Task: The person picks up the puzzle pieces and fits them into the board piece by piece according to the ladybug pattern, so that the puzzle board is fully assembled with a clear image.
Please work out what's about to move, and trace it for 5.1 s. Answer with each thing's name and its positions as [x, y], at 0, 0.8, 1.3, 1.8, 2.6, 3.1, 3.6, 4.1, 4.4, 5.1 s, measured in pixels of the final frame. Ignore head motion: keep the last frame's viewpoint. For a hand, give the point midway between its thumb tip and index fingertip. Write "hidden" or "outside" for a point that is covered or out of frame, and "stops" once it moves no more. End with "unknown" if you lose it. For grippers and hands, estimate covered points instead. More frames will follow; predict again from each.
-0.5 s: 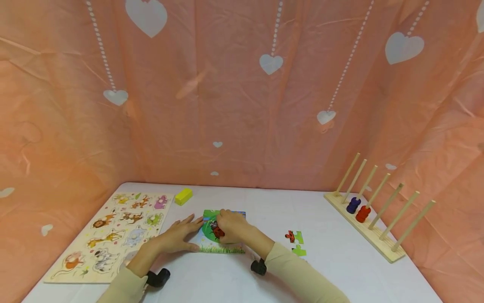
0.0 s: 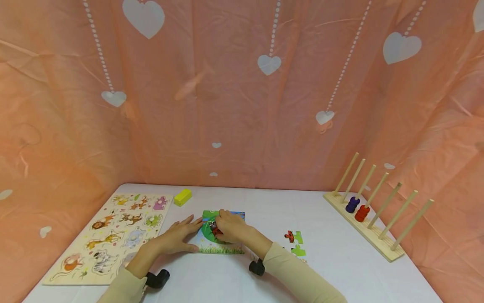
right hand: [215, 232] [214, 230] [214, 247] [213, 251] [215, 249] [215, 248] [219, 246] [263, 229] [284, 236] [287, 237]

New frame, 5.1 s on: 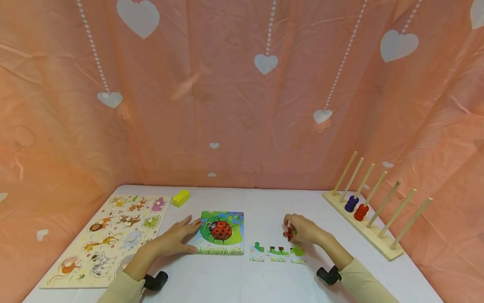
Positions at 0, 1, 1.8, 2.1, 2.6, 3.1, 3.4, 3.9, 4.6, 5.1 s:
red and green puzzle piece: [290, 233] [237, 225] [231, 227] [232, 228] [233, 230] stops
right hand: [286, 237] [233, 225] [225, 232] [225, 230] [226, 243] [224, 250] unknown

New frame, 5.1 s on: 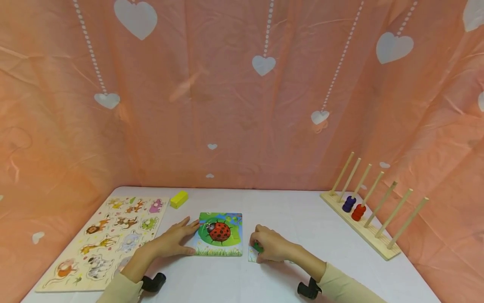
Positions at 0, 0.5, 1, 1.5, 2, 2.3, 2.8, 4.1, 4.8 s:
dark green and white corner puzzle piece: [255, 252] [250, 250] [210, 239] [202, 240] [203, 243] [203, 244] stops
right hand: [251, 256] [245, 248] [209, 233] [201, 236] [200, 243] [200, 244] [200, 242] [202, 265] [259, 253]

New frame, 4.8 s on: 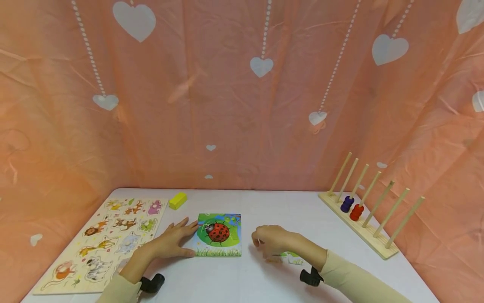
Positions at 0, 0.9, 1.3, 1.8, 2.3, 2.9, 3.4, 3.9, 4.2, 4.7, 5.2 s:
ladybug legs and grass puzzle piece: hidden [272, 253] [273, 252] [258, 244] [223, 238] [217, 242] [217, 245] stops
right hand: [258, 253] [269, 254] [270, 256] [252, 248] [222, 237] [211, 243] [210, 245] [210, 247] [210, 248] [209, 255] [210, 274]

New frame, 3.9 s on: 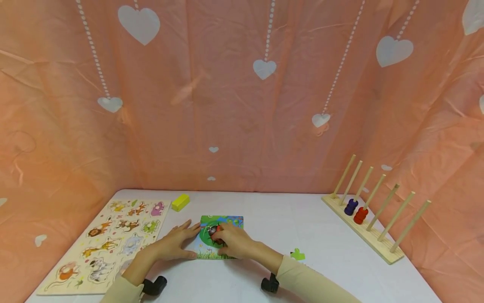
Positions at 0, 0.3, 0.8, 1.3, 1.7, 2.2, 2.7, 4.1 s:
light green and white corner puzzle piece: [298, 256] [298, 256] [298, 256] [298, 256] [298, 256] [298, 256] [296, 254] [237, 246]
right hand: [212, 249] [213, 250] [212, 257] [212, 276] [210, 273] [244, 256] [289, 259] [232, 248]

